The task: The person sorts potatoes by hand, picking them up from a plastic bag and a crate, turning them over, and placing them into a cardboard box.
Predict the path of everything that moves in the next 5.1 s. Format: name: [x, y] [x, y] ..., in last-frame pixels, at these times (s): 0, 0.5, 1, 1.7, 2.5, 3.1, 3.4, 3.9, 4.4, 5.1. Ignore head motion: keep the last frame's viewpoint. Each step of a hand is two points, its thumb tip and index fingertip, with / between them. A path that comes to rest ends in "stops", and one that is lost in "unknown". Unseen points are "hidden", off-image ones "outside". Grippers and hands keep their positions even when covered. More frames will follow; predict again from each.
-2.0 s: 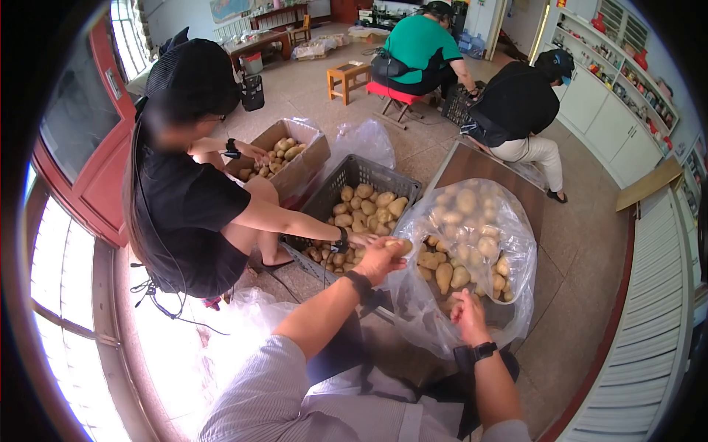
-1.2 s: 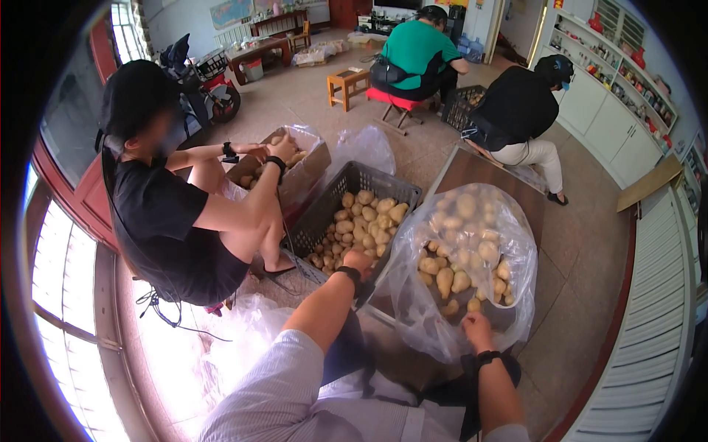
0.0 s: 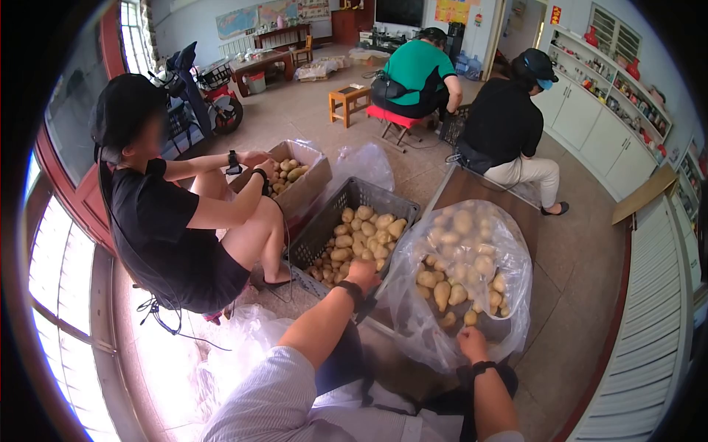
long tan potato: hidden hidden hidden hidden hidden hidden hidden [469, 320] [461, 313] [435, 303]
left hand: [374, 278]/[372, 272] [377, 273]/[375, 271] [379, 264]/[380, 265] [375, 277]/[374, 274] [380, 271]/[377, 269] [376, 268]/[377, 264] [384, 265]/[385, 266] [405, 275]/[405, 276] [428, 296]/[428, 290] [434, 304]/[438, 298]
right hand: [459, 334]/[463, 333] [459, 334]/[463, 333] [459, 335]/[463, 333] [479, 338]/[483, 334] [480, 343]/[487, 337] [480, 338]/[484, 337] [476, 329]/[486, 327] [480, 320]/[483, 318] [472, 319]/[470, 311] [449, 300]/[433, 307]

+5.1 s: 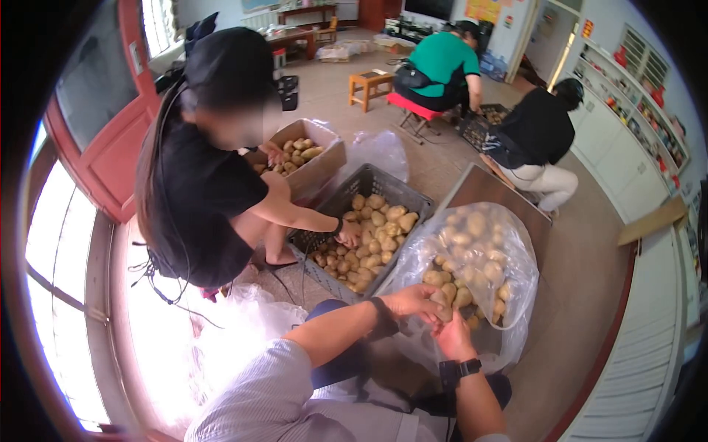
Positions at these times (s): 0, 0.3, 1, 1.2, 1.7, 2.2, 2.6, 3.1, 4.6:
long tan potato: [441, 306] [430, 299] [409, 287] hidden hidden hidden hidden hidden hidden
left hand: [442, 308]/[446, 301] [431, 292]/[434, 291] [411, 280]/[414, 279] [401, 258]/[405, 260] [369, 248]/[371, 256] [369, 265]/[367, 263] [372, 259]/[371, 260] [372, 256]/[373, 256] [446, 298]/[444, 297]
right hand: [455, 305]/[439, 309] [447, 295]/[429, 303] [437, 292]/[417, 309] [442, 299]/[424, 314] [469, 315]/[458, 324] [464, 328]/[462, 330] [459, 337]/[456, 341] [467, 337]/[468, 337] [474, 323]/[467, 323]

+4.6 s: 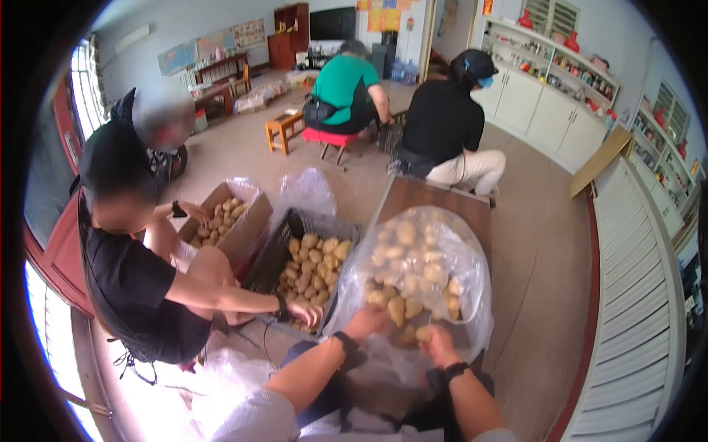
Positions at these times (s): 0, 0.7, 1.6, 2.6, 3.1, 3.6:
small yellow potato: [424, 334] [398, 334] hidden hidden hidden hidden
brownish potato: [407, 335] hidden hidden [414, 334] [394, 327] hidden
left hand: [389, 313]/[388, 312] [400, 338]/[402, 328] [337, 300]/[331, 297] [326, 291]/[324, 292] [380, 313]/[381, 306] [358, 298]/[358, 291]
right hand: [430, 326]/[423, 329] [407, 324]/[400, 337] [400, 337]/[404, 326] [416, 325]/[413, 333] [404, 317]/[394, 328] [414, 315]/[399, 333]

